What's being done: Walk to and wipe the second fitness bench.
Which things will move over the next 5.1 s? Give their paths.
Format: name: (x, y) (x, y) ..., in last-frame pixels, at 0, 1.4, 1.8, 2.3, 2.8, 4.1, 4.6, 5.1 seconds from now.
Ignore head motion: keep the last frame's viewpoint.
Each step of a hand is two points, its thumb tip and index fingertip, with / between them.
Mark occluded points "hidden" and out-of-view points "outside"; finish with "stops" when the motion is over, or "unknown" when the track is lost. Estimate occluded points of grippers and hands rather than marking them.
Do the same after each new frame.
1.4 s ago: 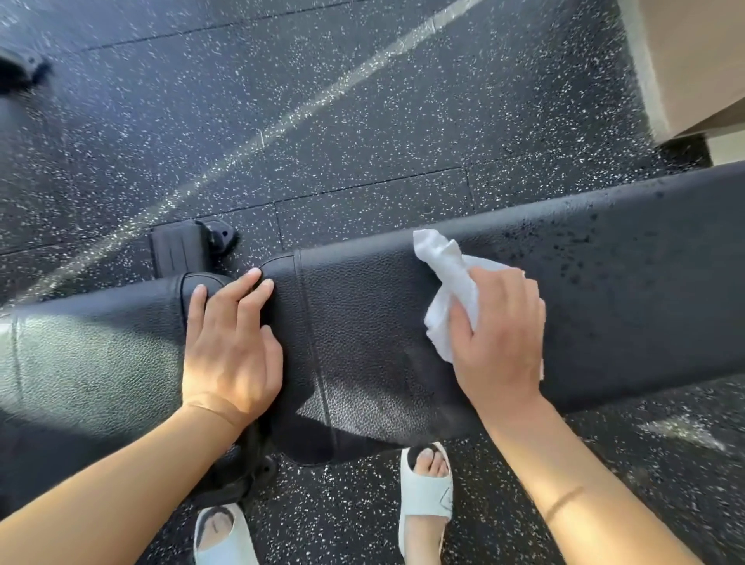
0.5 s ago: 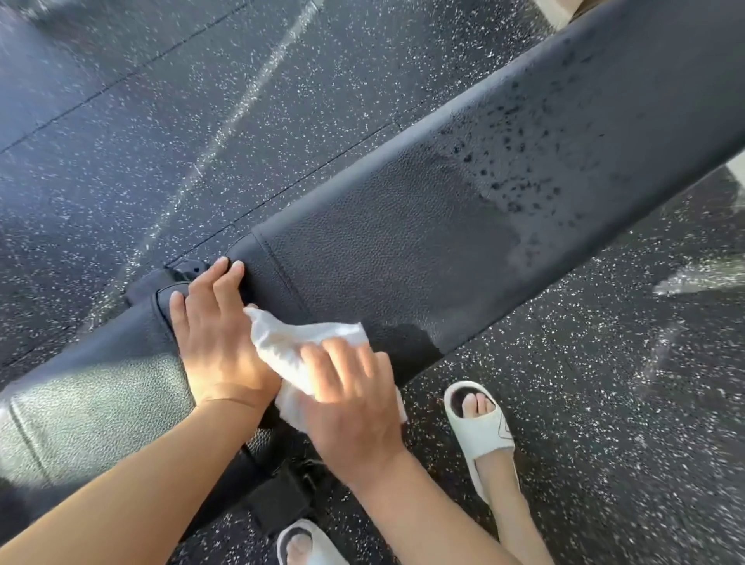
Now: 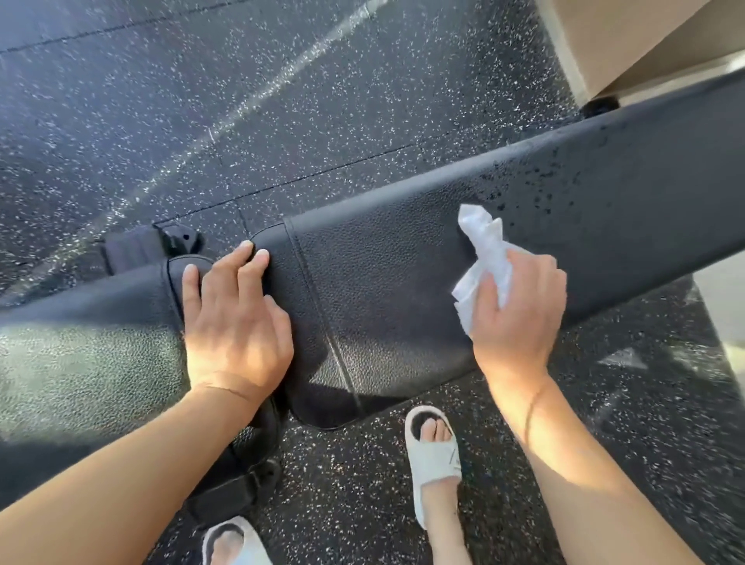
white cleaning cloth: (484, 266) (291, 214) (314, 206) (226, 275) (246, 315) (468, 302) (414, 169) (415, 197)
left hand: (263, 299)/(252, 257) (265, 306)/(256, 264) (269, 304)/(259, 262) (195, 366)/(185, 321) (187, 380)/(180, 331) (391, 245)/(380, 204) stops
right hand: (492, 281)/(492, 278) (291, 195)/(316, 204) (318, 192)/(326, 181) (235, 265)/(240, 262) (253, 307)/(245, 293) (476, 306)/(470, 286) (421, 157)/(429, 153) (430, 198)/(437, 184)

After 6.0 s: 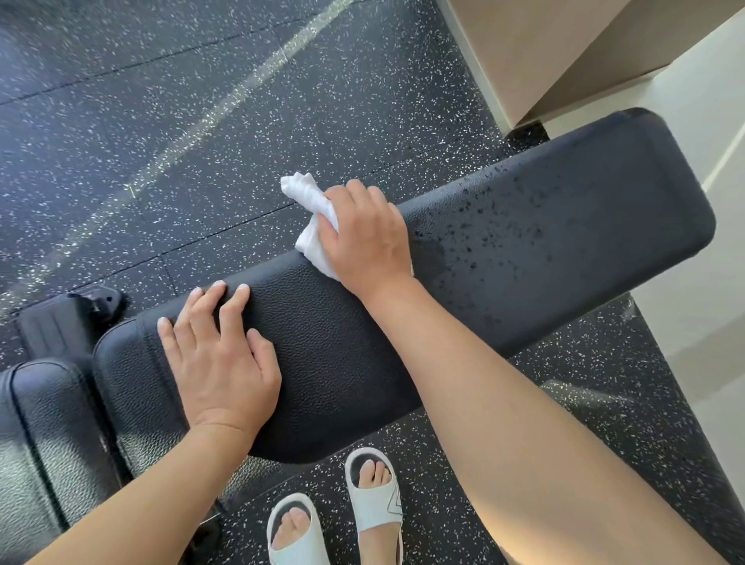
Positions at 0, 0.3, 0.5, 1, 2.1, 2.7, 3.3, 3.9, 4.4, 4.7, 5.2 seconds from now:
white cleaning cloth: (318, 224) (377, 328) (396, 259) (330, 339) (446, 305) (392, 362) (393, 362) (429, 360) (415, 346) (458, 338) (413, 202)
left hand: (252, 331)/(235, 291) (251, 332)/(234, 294) (250, 332)/(234, 294) (251, 333)/(234, 294) (254, 334)/(236, 294) (250, 334)/(237, 294) (343, 303)/(367, 268) (389, 281)/(399, 242) (387, 279)/(395, 239) (388, 279)/(395, 240) (385, 280)/(387, 248)
right hand: (325, 211)/(336, 204) (386, 324)/(384, 305) (409, 255)/(412, 240) (344, 343)/(341, 322) (459, 311)/(467, 296) (406, 361)/(389, 336) (407, 367)/(404, 346) (436, 361)/(437, 348) (421, 355)/(428, 343) (465, 342)/(467, 328) (428, 205)/(430, 197)

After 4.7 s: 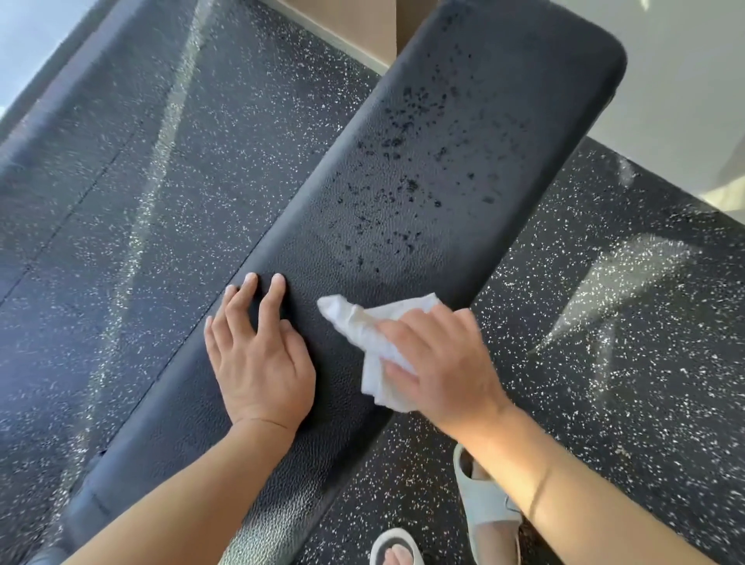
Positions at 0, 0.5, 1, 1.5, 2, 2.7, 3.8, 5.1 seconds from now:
white cleaning cloth: (380, 344) (262, 236) (362, 332) (233, 235) (364, 341) (368, 381) (262, 208) (332, 239)
right hand: (386, 346)/(386, 327) (277, 231)/(280, 220) (376, 331)/(369, 309) (242, 216)/(237, 210) (380, 338)/(376, 323) (388, 378)/(389, 374) (268, 193)/(266, 185) (334, 234)/(340, 219)

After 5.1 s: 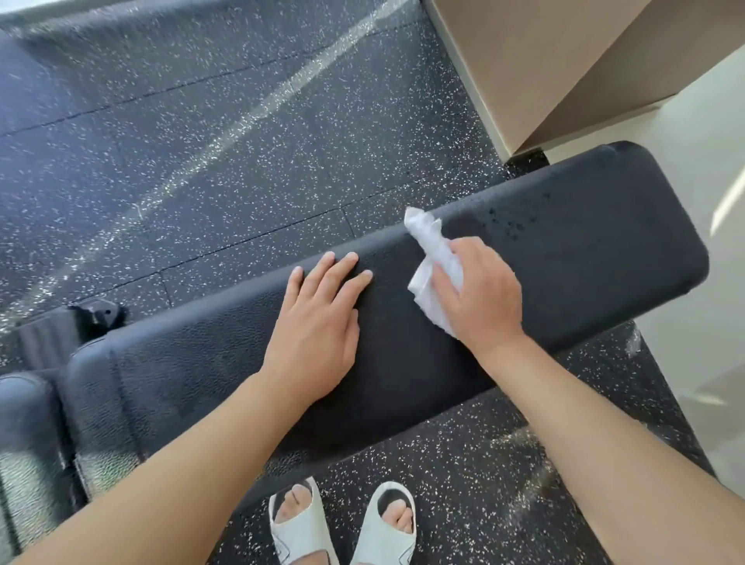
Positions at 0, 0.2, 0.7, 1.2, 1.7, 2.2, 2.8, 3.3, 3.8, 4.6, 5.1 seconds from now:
white cleaning cloth: (434, 268) (357, 267) (379, 242) (354, 316) (454, 336) (441, 194) (452, 194) (529, 174) (464, 241) (503, 295) (465, 187)
left hand: (351, 310)/(365, 271) (281, 321)/(280, 278) (242, 346)/(244, 305) (277, 338)/(270, 298) (365, 264)/(367, 243) (413, 248)/(398, 225) stops
right hand: (440, 266)/(450, 257) (365, 274)/(365, 237) (389, 240)/(401, 240) (370, 308)/(370, 301) (464, 336)/(471, 321) (449, 186)/(459, 184) (467, 196)/(466, 186) (540, 176)/(551, 178) (480, 242)/(476, 228) (512, 293)/(507, 279) (472, 177)/(482, 178)

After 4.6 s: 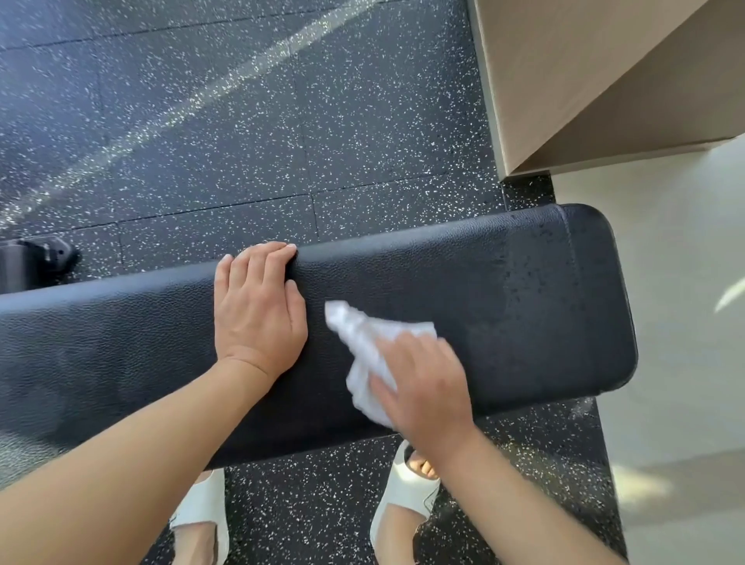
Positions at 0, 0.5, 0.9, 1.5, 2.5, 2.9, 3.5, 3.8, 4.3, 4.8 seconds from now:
white cleaning cloth: (374, 355) (365, 226) (403, 367) (381, 354) (356, 223) (431, 343) (352, 299) (427, 285) (341, 325) (400, 201)
right hand: (384, 355)/(384, 338) (373, 217)/(388, 219) (413, 361)/(413, 351) (396, 349)/(398, 341) (367, 225)/(381, 225) (437, 338)/(439, 329) (364, 300)/(371, 282) (437, 288)/(448, 284) (354, 329)/(360, 313) (416, 192)/(427, 193)

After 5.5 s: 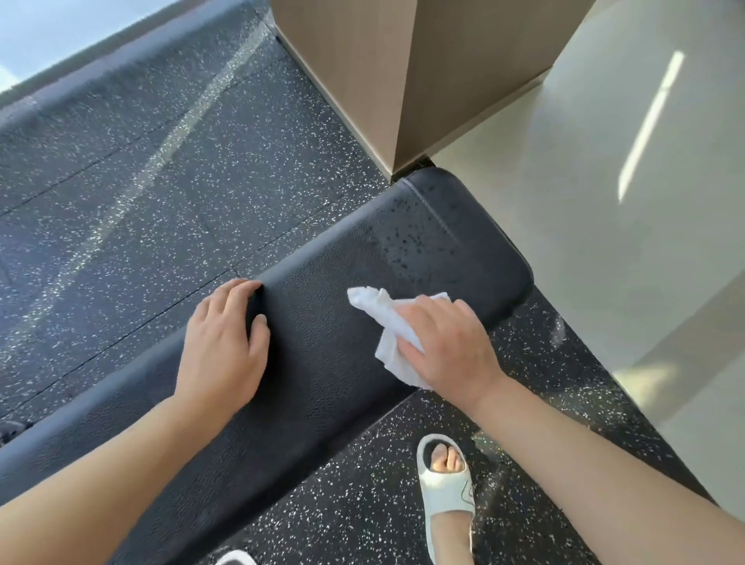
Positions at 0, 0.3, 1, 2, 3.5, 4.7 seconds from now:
white cleaning cloth: (395, 330) (333, 273) (317, 215) (396, 324) (384, 280) (366, 194)
left hand: (256, 320)/(254, 290) (269, 269)/(278, 264) (283, 269)/(280, 266) stops
right hand: (407, 327)/(412, 317) (345, 277)/(354, 262) (331, 214)/(338, 203) (406, 323)/(408, 309) (396, 276)/(394, 266) (375, 184)/(387, 186)

